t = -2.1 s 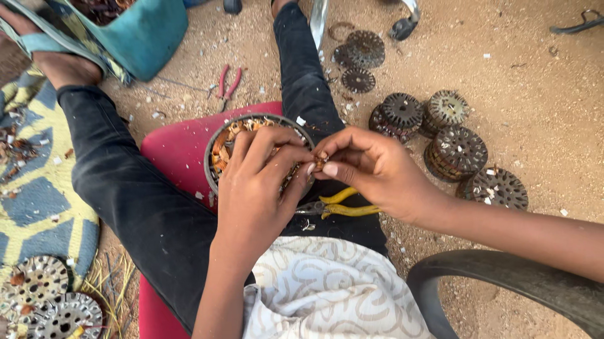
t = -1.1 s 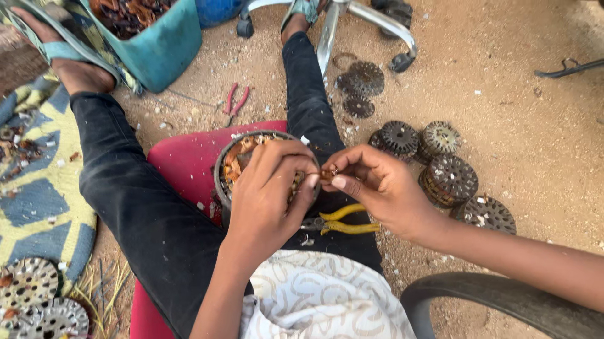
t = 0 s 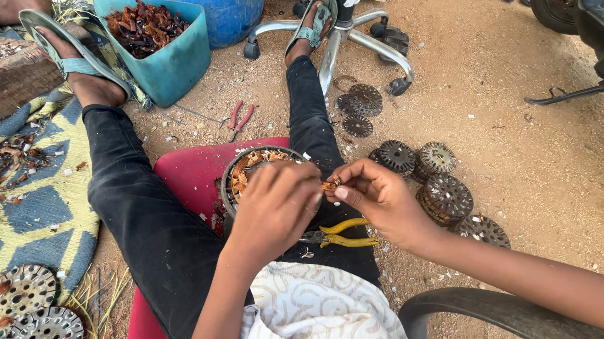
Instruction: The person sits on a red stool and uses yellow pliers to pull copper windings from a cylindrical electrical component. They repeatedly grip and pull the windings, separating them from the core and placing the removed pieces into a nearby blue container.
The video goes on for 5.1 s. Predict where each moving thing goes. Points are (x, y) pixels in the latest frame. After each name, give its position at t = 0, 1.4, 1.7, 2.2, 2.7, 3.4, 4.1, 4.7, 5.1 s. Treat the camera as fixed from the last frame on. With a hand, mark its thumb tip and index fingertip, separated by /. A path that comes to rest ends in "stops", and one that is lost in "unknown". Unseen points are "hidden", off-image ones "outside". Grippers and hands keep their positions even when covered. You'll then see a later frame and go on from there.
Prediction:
left hand: (315, 195)/(312, 184) (323, 199)/(318, 187) (322, 199)/(318, 187) (323, 196)/(317, 171) (322, 196)/(319, 182) (324, 198)/(320, 188) stops
right hand: (339, 191)/(337, 184) (335, 202)/(334, 193) (337, 203)/(334, 195) (339, 197)/(337, 188) (342, 189)/(339, 180) (338, 202)/(335, 191) (335, 204)/(333, 195) (336, 202)/(334, 193) (337, 199)/(333, 187)

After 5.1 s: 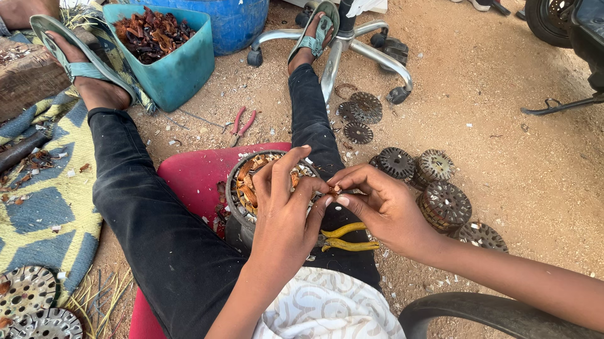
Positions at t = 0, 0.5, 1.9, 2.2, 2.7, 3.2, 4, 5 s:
left hand: (326, 201)/(324, 190) (326, 200)/(324, 184) (328, 199)/(326, 185) (328, 203)/(323, 194) (311, 192)/(307, 183) (329, 201)/(324, 195) (325, 202)/(323, 191) (330, 216)/(324, 203)

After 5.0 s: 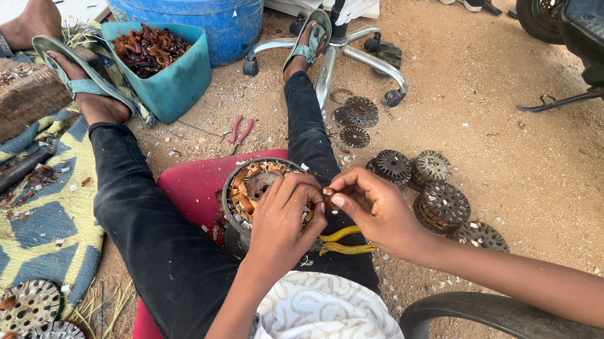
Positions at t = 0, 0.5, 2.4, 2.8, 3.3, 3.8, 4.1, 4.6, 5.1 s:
yellow-handled pliers: (334, 243) (334, 243) (334, 243) (328, 242) (347, 225) (354, 235) (341, 235) (337, 232) (333, 234)
left hand: (322, 215)/(315, 202) (262, 179)/(255, 165) (278, 181)/(273, 168) (272, 174)/(270, 172) (272, 171)/(263, 166) (289, 204)/(280, 187) (287, 171)/(286, 167) (282, 165)/(278, 167) (277, 155)/(278, 171)
right hand: (336, 200)/(332, 191) (335, 202)/(332, 193) outside (338, 234)/(347, 231) (361, 236)/(366, 236) (364, 245)/(369, 226) (352, 248)/(357, 231) (348, 247)/(353, 232) (342, 246)/(339, 231)

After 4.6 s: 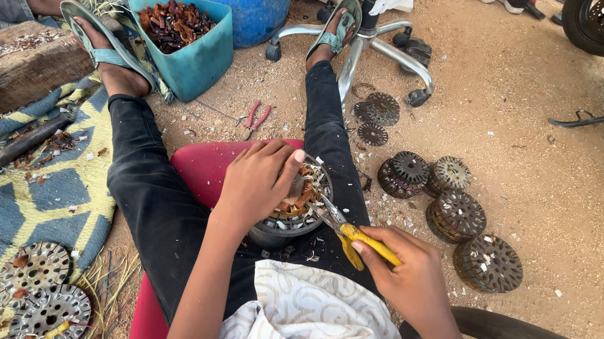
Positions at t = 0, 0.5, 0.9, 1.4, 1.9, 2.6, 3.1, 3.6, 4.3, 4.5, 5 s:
yellow-handled pliers: (349, 233) (344, 234) (344, 231) (341, 223) (322, 215) (327, 219) (332, 222) (363, 225) (376, 203) (350, 215) (346, 224)
small copper winding bundle: hidden hidden hidden hidden hidden hidden (318, 202) (363, 199) (310, 175) (317, 189) (317, 194)
left hand: (299, 156)/(295, 158) (295, 145)/(294, 162) (290, 144)/(291, 164) (291, 147)/(290, 165) (291, 148)/(295, 165) (301, 148)/(300, 161) (298, 149)/(297, 161) (350, 213)/(351, 162) (323, 197)/(295, 175) (329, 210)/(302, 180) (326, 212)/(317, 176)
right hand: (358, 248)/(365, 234) (351, 246)/(350, 231) (352, 243)/(352, 233) (355, 244)/(356, 234) (329, 228)/(337, 216) (327, 229)/(344, 217) (338, 230)/(328, 227) (381, 233)/(365, 218) (375, 227)/(383, 226) (352, 231)/(370, 222) (353, 238)/(364, 221)

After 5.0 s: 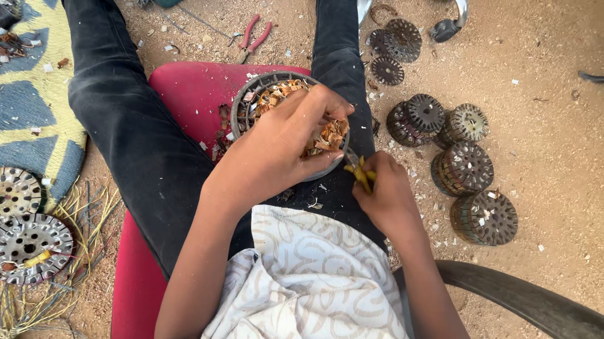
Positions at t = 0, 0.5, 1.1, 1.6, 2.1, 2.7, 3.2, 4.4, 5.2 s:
small copper winding bundle: (334, 133) (348, 152) (359, 145) (363, 143) (365, 135) (362, 133) (349, 128) (334, 115) (325, 104)
left hand: (341, 155)/(337, 110) (350, 168)/(372, 110) (339, 159)/(338, 146) (220, 66)/(198, 15) (345, 151)/(339, 139) (295, 112)/(291, 82) (333, 138)/(329, 119) (322, 121)/(311, 109) (312, 112)/(302, 100)
right hand: (357, 185)/(371, 168) (369, 148)/(366, 132) (362, 154)/(367, 139) (370, 149)/(375, 134) (369, 145)/(378, 132) (365, 146)/(373, 133) (345, 140)/(357, 119) (346, 134)/(358, 132) (416, 116)/(436, 113)

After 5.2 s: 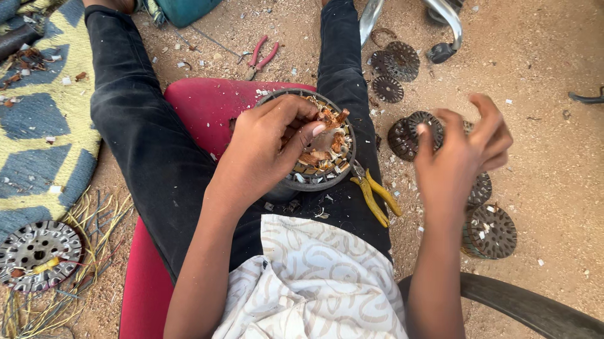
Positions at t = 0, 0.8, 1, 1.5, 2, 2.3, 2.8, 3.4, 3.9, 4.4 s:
yellow-handled pliers: (370, 187) (370, 187) (370, 187) (370, 187) (370, 187) (370, 187) (370, 187) (370, 187) (363, 179) (360, 174)
small copper winding bundle: (332, 120) (332, 126) (331, 127) (335, 123) (339, 126) (343, 139) (450, 133) hidden hidden hidden
left hand: (321, 127)/(311, 116) (324, 138)/(324, 121) (325, 141)/(324, 124) (314, 133)/(318, 114) (319, 134)/(323, 114) (324, 137)/(328, 124) (323, 134)/(329, 101) (336, 164)/(329, 119) (337, 104)/(325, 114) (377, 150)/(366, 133)
right hand: (416, 132)/(434, 129) (338, 137)/(343, 130) (342, 136)/(344, 130) (423, 123)/(435, 136) (393, 148)/(438, 87) (339, 158)/(359, 123) (441, 136)/(462, 122) (371, 68)/(389, 73) (359, 191)/(371, 176) (362, 175)/(372, 153)

